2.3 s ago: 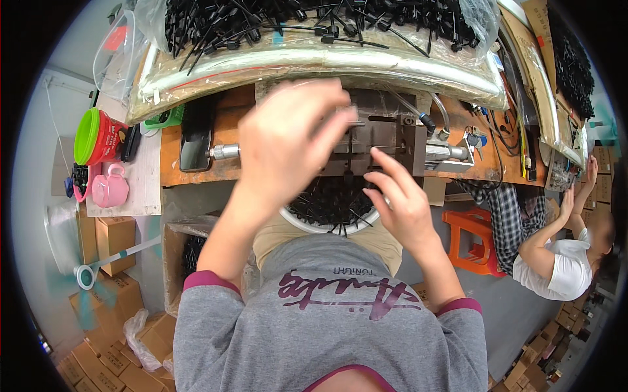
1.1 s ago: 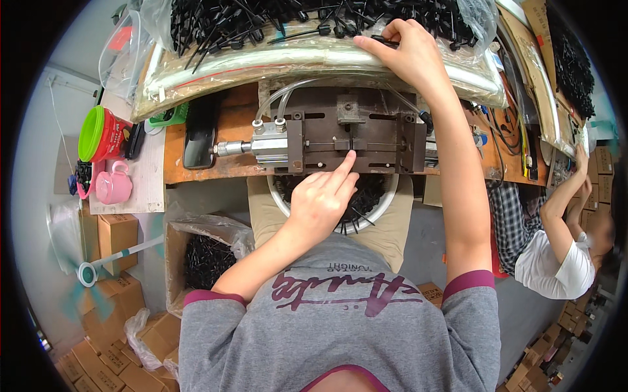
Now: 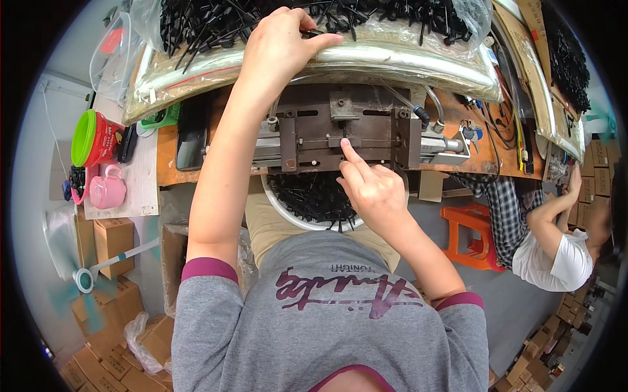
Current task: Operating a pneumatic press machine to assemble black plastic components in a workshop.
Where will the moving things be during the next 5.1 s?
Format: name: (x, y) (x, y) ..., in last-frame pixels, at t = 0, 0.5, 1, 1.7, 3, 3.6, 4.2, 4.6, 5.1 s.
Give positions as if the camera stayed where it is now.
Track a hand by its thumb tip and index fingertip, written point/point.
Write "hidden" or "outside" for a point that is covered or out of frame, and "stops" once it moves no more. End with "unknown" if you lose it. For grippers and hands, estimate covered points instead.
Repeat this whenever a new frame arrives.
black plastic stem part: (316, 33) (345, 114) (345, 136) hidden hidden hidden hidden hidden hidden
black plastic stem part: hidden hidden (380, 31) (409, 77) (398, 143) (404, 140) (371, 149) (345, 136) (344, 132)
left hand: (329, 39)/(308, 30) (349, 172)/(346, 149) (347, 188)/(347, 174) (374, 165)/(367, 143) (361, 191)/(360, 169) (344, 188)/(345, 172) (361, 186)/(367, 159) (345, 187)/(346, 175) (344, 184)/(345, 169)
right hand: (345, 182)/(348, 172) (337, 27)/(354, 12) (387, 32)/(390, 18) (398, 97)/(386, 83) (392, 155)/(387, 168) (398, 146)/(383, 160) (367, 141)/(361, 145) (366, 28)/(380, 18) (391, 40)/(396, 36)

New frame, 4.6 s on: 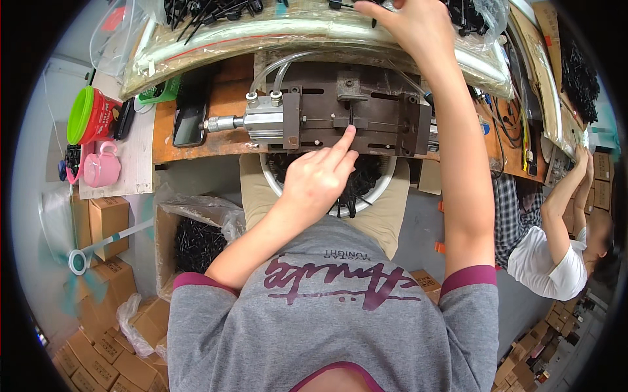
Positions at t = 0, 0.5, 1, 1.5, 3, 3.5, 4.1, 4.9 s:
black plastic stem part: hidden (381, 7) (376, 119) (349, 128) hidden hidden hidden hidden
black plastic stem part: hidden (387, 9) (368, 99) (405, 112) (429, 173) (350, 128) (333, 144) (350, 121)
black plastic stem part: hidden hidden (388, 130) (413, 130) (352, 119) hidden hidden hidden
left hand: (348, 170)/(350, 158) (347, 167)/(349, 151) (354, 131)/(362, 104) (345, 175)/(348, 158) (343, 166)/(350, 150) (332, 156)/(336, 138) (334, 183)/(339, 155) (351, 169)/(352, 154)
right hand: (381, 11)/(397, 3) (406, 25)/(411, 22) (399, 125)/(390, 101) (419, 118)/(412, 92) (427, 135)/(432, 125) (382, 43)/(385, 10) outside (401, 8)/(403, 1)

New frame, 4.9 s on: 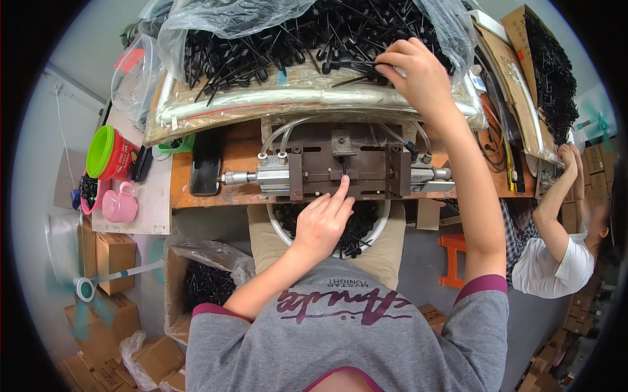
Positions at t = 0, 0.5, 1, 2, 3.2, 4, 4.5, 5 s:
black plastic stem part: (371, 67) (378, 171) (343, 183) (345, 173) hidden hidden hidden hidden
black plastic stem part: hidden hidden hidden (408, 56) (384, 171) (384, 157) (378, 160) hidden
left hand: (348, 214)/(348, 201) (358, 218)/(357, 191) (347, 221)/(345, 204) (348, 218)/(347, 204) (345, 213)/(345, 199) (328, 210)/(333, 199) (321, 199)/(327, 188) (314, 214)/(326, 195)
right hand: (379, 67)/(380, 60) (404, 162)/(398, 159) (389, 81)/(396, 60) (423, 59)/(417, 53) (405, 174)/(398, 163) (401, 151)/(391, 146) (387, 155)/(382, 152) (370, 167)/(372, 137)

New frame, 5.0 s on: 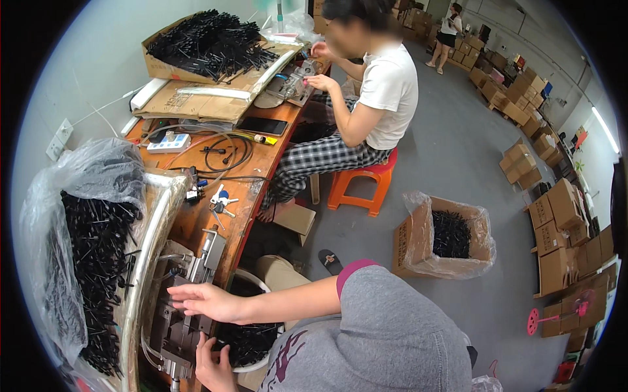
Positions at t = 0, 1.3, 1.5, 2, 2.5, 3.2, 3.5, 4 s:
black plastic stem part: hidden hidden hidden hidden (131, 299) (175, 323) (188, 328) (186, 323)
left hand: (221, 350)/(205, 337) (211, 336)/(203, 332) (212, 337)/(203, 333) (211, 337)/(203, 333) (212, 345)/(185, 333) (183, 351)/(171, 345) (204, 346)/(194, 340) (214, 338)/(205, 334)
right hand: (184, 305)/(169, 290) (131, 289)/(131, 284) (135, 278)/(134, 274) (138, 274)/(134, 271) (143, 303)/(143, 295) (131, 297)/(130, 288) (127, 293)/(118, 272) (126, 285)/(127, 284)

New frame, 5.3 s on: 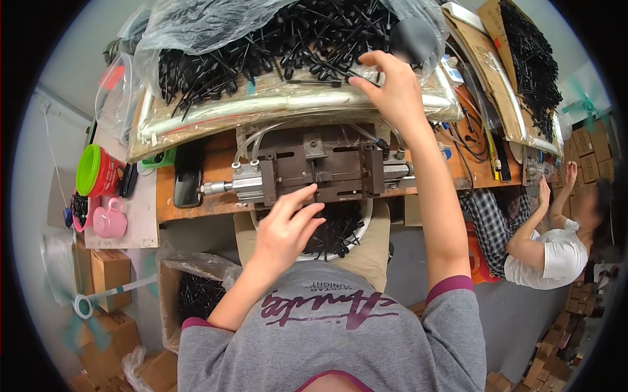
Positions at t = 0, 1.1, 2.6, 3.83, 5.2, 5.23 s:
black plastic stem part: (351, 74) (320, 165) (318, 175) hidden hidden hidden
black plastic stem part: (318, 83) (318, 83) (311, 84) (317, 172) hidden hidden
black plastic stem part: hidden hidden hidden hidden (344, 141) (342, 156)
black plastic stem part: hidden hidden hidden hidden (351, 150) (348, 165)
black plastic stem part: hidden hidden hidden hidden (354, 148) (351, 164)
left hand: (318, 221)/(318, 206) (327, 199)/(324, 180) (323, 218)/(323, 205) (314, 73)/(317, 63) (324, 200)/(320, 173) (324, 193)/(318, 161)
right hand: (350, 82)/(361, 63) (333, 179)/(331, 171) (324, 79)/(325, 66) (325, 213)/(322, 203) (355, 146)/(341, 127) (351, 161)/(338, 142)

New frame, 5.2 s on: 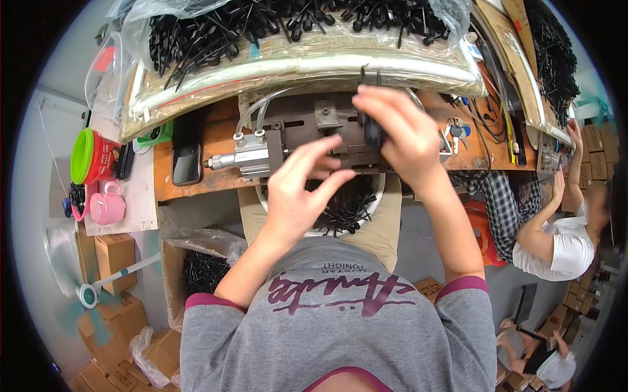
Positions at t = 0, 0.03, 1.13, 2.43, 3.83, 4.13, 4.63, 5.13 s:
black plastic stem part: (365, 110) (362, 126) (331, 150) hidden hidden hidden hidden hidden
black plastic stem part: (373, 120) (369, 136) (357, 172) (331, 150) hidden hidden hidden hidden
black plastic stem part: (379, 118) (375, 136) hidden (379, 161) (329, 160) hidden hidden hidden
black plastic stem part: hidden hidden hidden hidden (306, 75) (331, 132) (333, 140) hidden
black plastic stem part: hidden hidden hidden hidden hidden hidden (363, 39) (380, 35)
left hand: (339, 174)/(336, 144) (340, 167)/(334, 131) (353, 199)/(354, 168) (331, 195)/(335, 180) (317, 106)/(311, 87) (332, 187)/(333, 170) (336, 188)/(337, 174) (352, 126)/(344, 98)
right hand: (377, 115)/(363, 93) (372, 132)/(359, 110) (365, 176)/(356, 153) (358, 180)/(378, 135) (336, 110)/(341, 98) (290, 36)/(305, 14) (362, 46)/(349, 32) (375, 40)/(369, 29)

